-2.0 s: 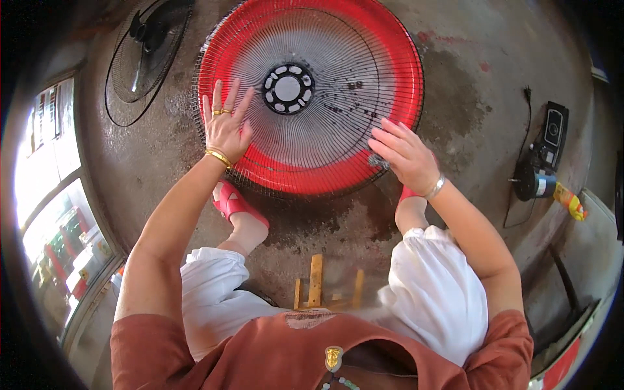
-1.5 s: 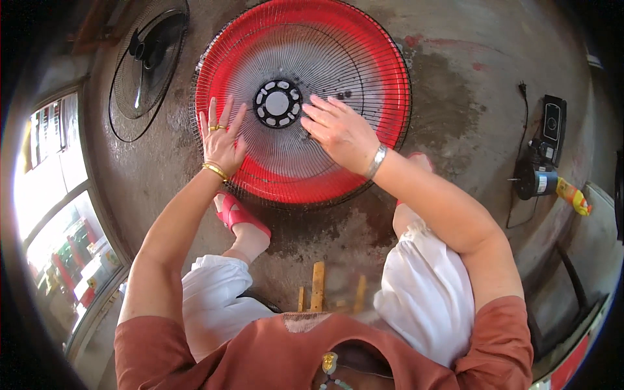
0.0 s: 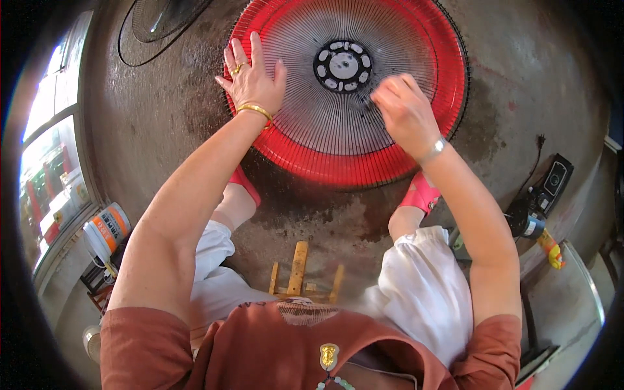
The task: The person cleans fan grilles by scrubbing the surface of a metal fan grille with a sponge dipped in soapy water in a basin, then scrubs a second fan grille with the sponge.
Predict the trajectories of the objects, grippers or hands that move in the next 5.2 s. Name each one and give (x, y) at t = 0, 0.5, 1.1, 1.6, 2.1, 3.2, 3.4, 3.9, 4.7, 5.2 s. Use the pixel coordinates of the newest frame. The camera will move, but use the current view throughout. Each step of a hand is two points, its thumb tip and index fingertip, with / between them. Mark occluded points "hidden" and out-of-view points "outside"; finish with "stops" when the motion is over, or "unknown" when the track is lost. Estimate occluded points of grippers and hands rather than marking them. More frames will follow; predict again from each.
round black wire fan grille: (343, 66) (339, 65) (334, 64) (331, 65) hidden (332, 59) stops
gray steel wool scrubber: (373, 101) (395, 121) (370, 114) (372, 123) (371, 123) (343, 123) (343, 119) (425, 92) (379, 106) (360, 90)
right hand: (385, 104)/(380, 101) (401, 118)/(396, 117) (386, 107)/(377, 106) (381, 117)/(377, 115) (378, 120)/(374, 120) (354, 115)/(353, 117) (352, 111)/(351, 113) (420, 97)/(415, 82) (395, 97)/(393, 98) (371, 81)/(367, 81)

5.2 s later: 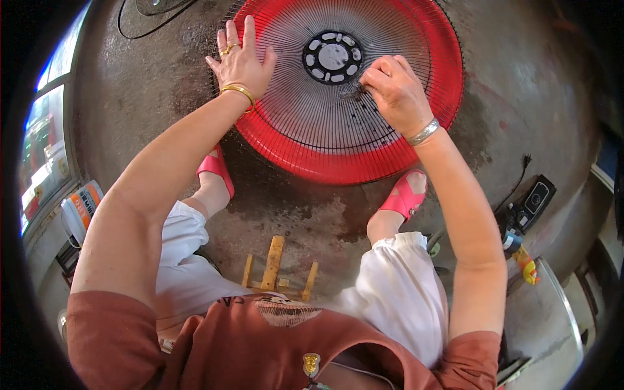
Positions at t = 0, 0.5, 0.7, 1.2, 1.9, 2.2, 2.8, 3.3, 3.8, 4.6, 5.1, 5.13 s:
round black wire fan grille: (332, 57) (332, 58) (331, 58) (333, 58) hidden hidden (333, 58) (332, 58) (330, 58) (329, 57) (320, 56) (322, 56)
gray steel wool scrubber: (361, 90) (369, 86) (370, 91) (349, 75) (352, 72) (374, 102) (363, 102) (444, 85) (405, 124) (415, 148) (416, 148) (413, 144)
right hand: (373, 83)/(369, 82) (378, 80)/(375, 79) (386, 83)/(380, 83) (361, 71)/(359, 71) (364, 73)/(364, 71) (382, 96)/(379, 94) (374, 95)/(370, 93) (426, 88)/(432, 76) (413, 131)/(407, 125) (416, 148)/(415, 143) stops

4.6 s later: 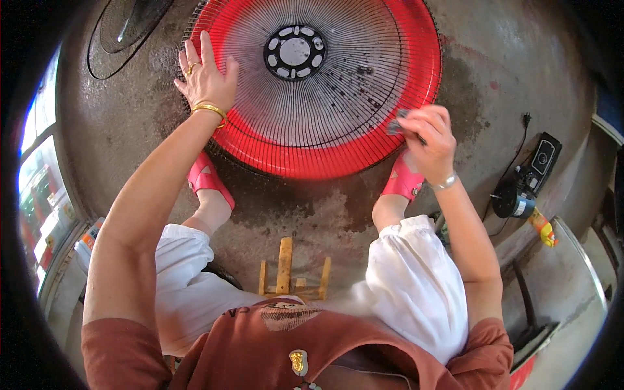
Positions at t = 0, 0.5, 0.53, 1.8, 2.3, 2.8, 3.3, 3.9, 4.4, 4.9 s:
round black wire fan grille: (294, 52) (286, 52) (288, 52) (271, 53) (274, 53) (277, 54) (285, 55) (296, 56) stops
gray steel wool scrubber: (401, 126) (403, 126) (398, 122) (426, 115) (326, 71) (387, 103) (367, 121) (353, 110) (371, 120) (344, 81)
right hand: (402, 126)/(399, 120) (404, 131)/(402, 126) (403, 130)/(401, 125) (424, 122)/(432, 119) (342, 76)/(336, 75) (390, 101)/(387, 99) (365, 129)/(357, 106) (361, 108)/(357, 101) (375, 104)/(371, 105) (346, 93)/(341, 87)

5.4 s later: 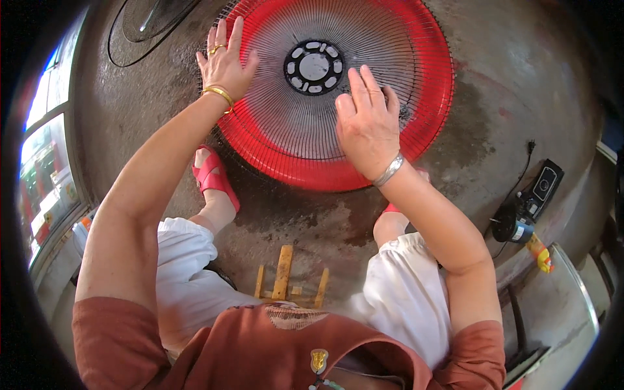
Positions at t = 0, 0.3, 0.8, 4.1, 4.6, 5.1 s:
gray steel wool scrubber: (363, 101) (400, 115) (383, 105) (399, 52) (395, 97) (392, 88)
right hand: (336, 114)/(342, 100) (399, 124)/(399, 106) (388, 112)/(376, 100) (392, 63)/(389, 47) (395, 90)/(396, 88) (393, 94)/(394, 95)

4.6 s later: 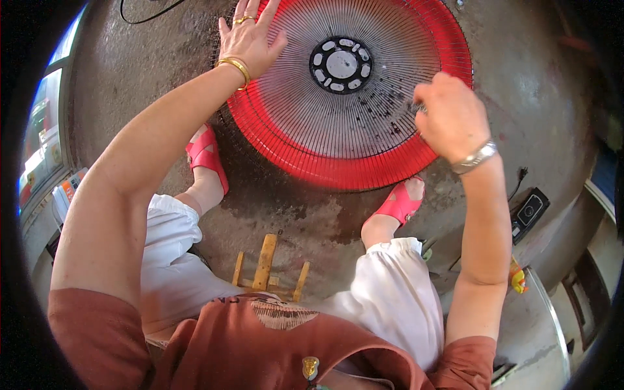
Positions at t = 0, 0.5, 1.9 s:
gray steel wool scrubber: (419, 107) (417, 98) (443, 115)
right hand: (421, 101)/(421, 99) (417, 104)/(418, 105) (436, 120)/(443, 115)

